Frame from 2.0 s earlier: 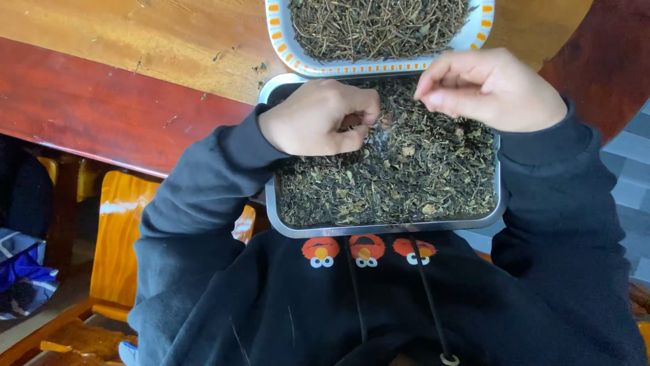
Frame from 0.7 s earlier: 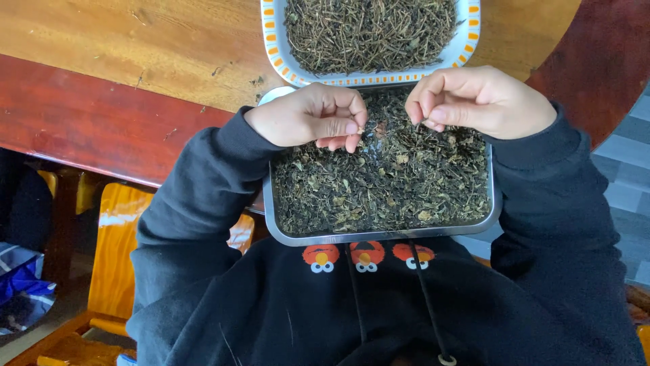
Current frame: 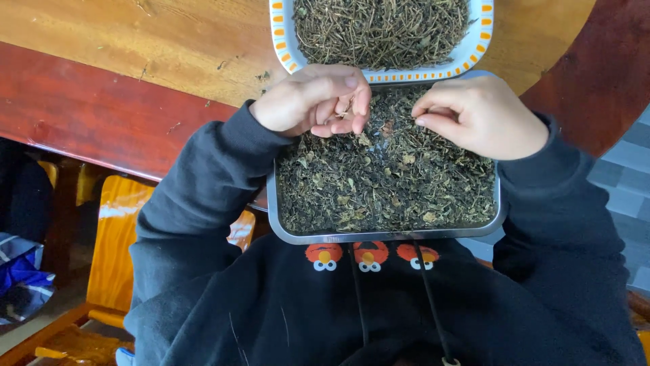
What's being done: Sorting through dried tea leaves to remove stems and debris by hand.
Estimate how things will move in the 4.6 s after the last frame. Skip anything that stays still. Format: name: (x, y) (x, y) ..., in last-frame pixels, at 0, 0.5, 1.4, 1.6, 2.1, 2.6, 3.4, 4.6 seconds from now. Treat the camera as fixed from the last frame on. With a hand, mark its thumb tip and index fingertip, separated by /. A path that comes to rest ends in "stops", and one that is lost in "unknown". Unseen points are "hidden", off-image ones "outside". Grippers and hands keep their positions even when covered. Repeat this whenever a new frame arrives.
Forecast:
few thin tea stems: hidden hidden (411, 125) (434, 103) hidden hidden (415, 121) hidden
left hand: (356, 88)/(362, 111) (369, 116)/(372, 125) (373, 132)/(376, 134) (364, 164)/(370, 151) (372, 141)/(372, 140) (363, 97)/(362, 98) (369, 104)/(374, 112) (341, 106)/(334, 118)
right hand: (418, 121)/(415, 118) (421, 124)/(418, 125) (429, 118)/(423, 120) (430, 109)/(422, 115) (421, 120)/(414, 119) (410, 120)/(417, 121) (423, 120)/(418, 116) (416, 122)/(416, 126)

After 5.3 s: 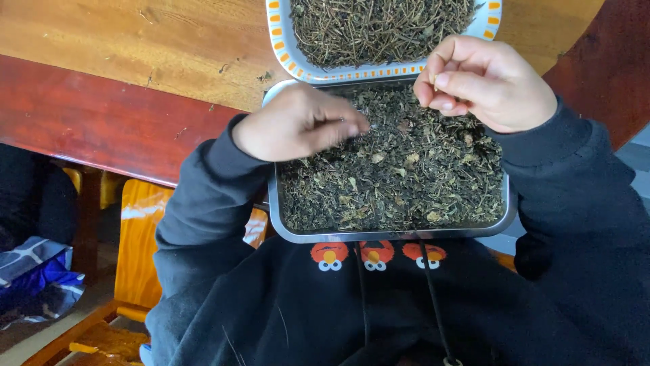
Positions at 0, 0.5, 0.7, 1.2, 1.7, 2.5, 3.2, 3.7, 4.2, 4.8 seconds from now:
left hand: (356, 131)/(366, 127) (370, 150)/(381, 151) (363, 147)/(360, 152) (362, 144)/(355, 146) (327, 79)/(331, 88) (344, 115)/(349, 119) (399, 130)/(398, 131) (374, 127)/(371, 126) (365, 102)/(364, 104) (375, 96)/(367, 109)
right hand: (435, 81)/(434, 83) (429, 88)/(416, 85) (429, 88)/(417, 86) (434, 87)/(420, 88) (418, 110)/(409, 114) (390, 129)/(393, 127) (433, 91)/(434, 89) (443, 88)/(424, 96) (397, 116)/(385, 104) (395, 140)/(377, 116)

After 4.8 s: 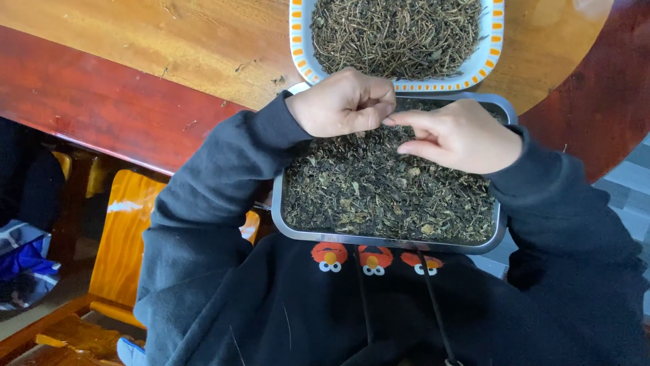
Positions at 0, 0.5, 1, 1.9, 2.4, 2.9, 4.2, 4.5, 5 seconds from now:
left hand: (389, 105)/(380, 117) (395, 103)/(389, 110) (374, 76)/(370, 78) (372, 55)/(360, 85) (375, 79)/(369, 81) (388, 47)/(394, 31) (375, 156)/(387, 132) (339, 174)/(350, 165) (360, 147)/(378, 143)
right hand: (402, 149)/(387, 125) (404, 177)/(393, 170) (400, 134)/(400, 131) (409, 120)/(414, 128) (432, 100)/(425, 115) unknown

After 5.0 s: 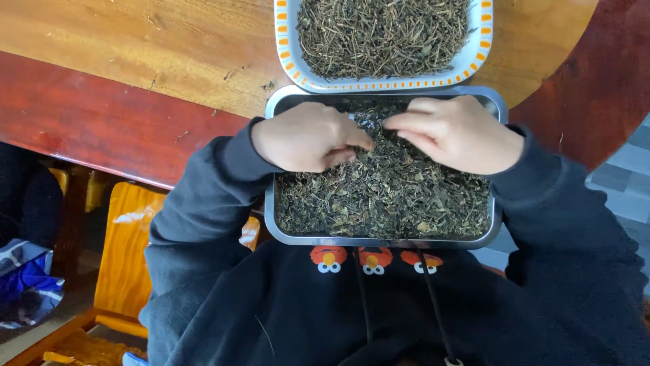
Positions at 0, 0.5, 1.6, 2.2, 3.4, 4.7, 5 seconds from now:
pile of dried tea leaves: (384, 183) (389, 182) (389, 182) (389, 182) (389, 182) (392, 177) (397, 175)
left hand: (355, 153)/(373, 148) (359, 147)/(364, 152) (377, 121)/(373, 136) (375, 121)/(375, 118) (353, 164)/(347, 158) (366, 131)/(370, 111) (366, 142)/(350, 142)
right hand: (402, 132)/(389, 126) (393, 122)/(389, 125) (418, 121)/(420, 120) (400, 144)/(394, 142) (423, 111)/(412, 115) (425, 169)/(417, 168) (420, 142)/(408, 134)

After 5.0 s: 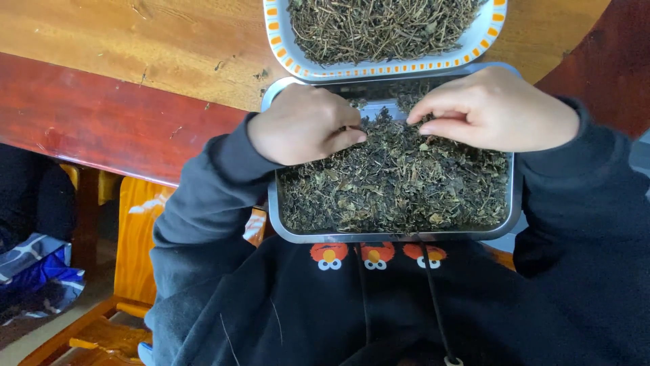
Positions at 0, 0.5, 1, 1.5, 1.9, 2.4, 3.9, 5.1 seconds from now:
thin brown tea stem: hidden hidden (426, 126) (415, 109) hidden hidden hidden hidden
left hand: (365, 135)/(349, 135) (397, 169)/(395, 154) (399, 148)/(389, 159) (390, 99)/(408, 111) (400, 126)/(404, 125) (386, 131)/(403, 126) (391, 87)/(384, 97) (394, 104)/(381, 104)
right hand: (423, 133)/(410, 124) (418, 130)/(421, 127) (434, 118)/(436, 118) (425, 104)/(425, 107) (432, 141)/(418, 119) (436, 142)/(433, 141) (400, 164)/(395, 155) (433, 138)/(437, 142)

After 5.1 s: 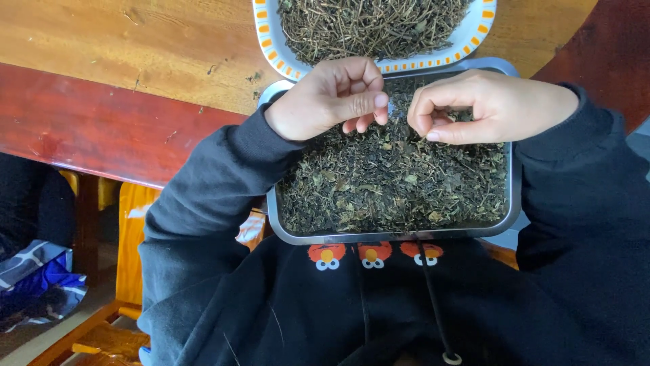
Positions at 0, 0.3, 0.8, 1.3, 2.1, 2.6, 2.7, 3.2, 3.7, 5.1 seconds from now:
left hand: (387, 103)/(374, 102) (387, 108)/(379, 102) (384, 113)/(382, 108) (384, 112)/(383, 111) (384, 111)/(387, 111) (385, 112)/(385, 115) (386, 112)/(386, 114) (385, 112)/(384, 114) (383, 109)/(381, 113) (359, 108)/(355, 110)
right hand: (426, 135)/(431, 139) (441, 114)/(441, 112) (429, 173)/(428, 167) (421, 136)/(408, 129) (399, 128)/(404, 122) (429, 120)/(431, 118) (425, 112)/(418, 113) (420, 135)/(411, 132) (415, 141)/(409, 136) (430, 132)/(430, 133)

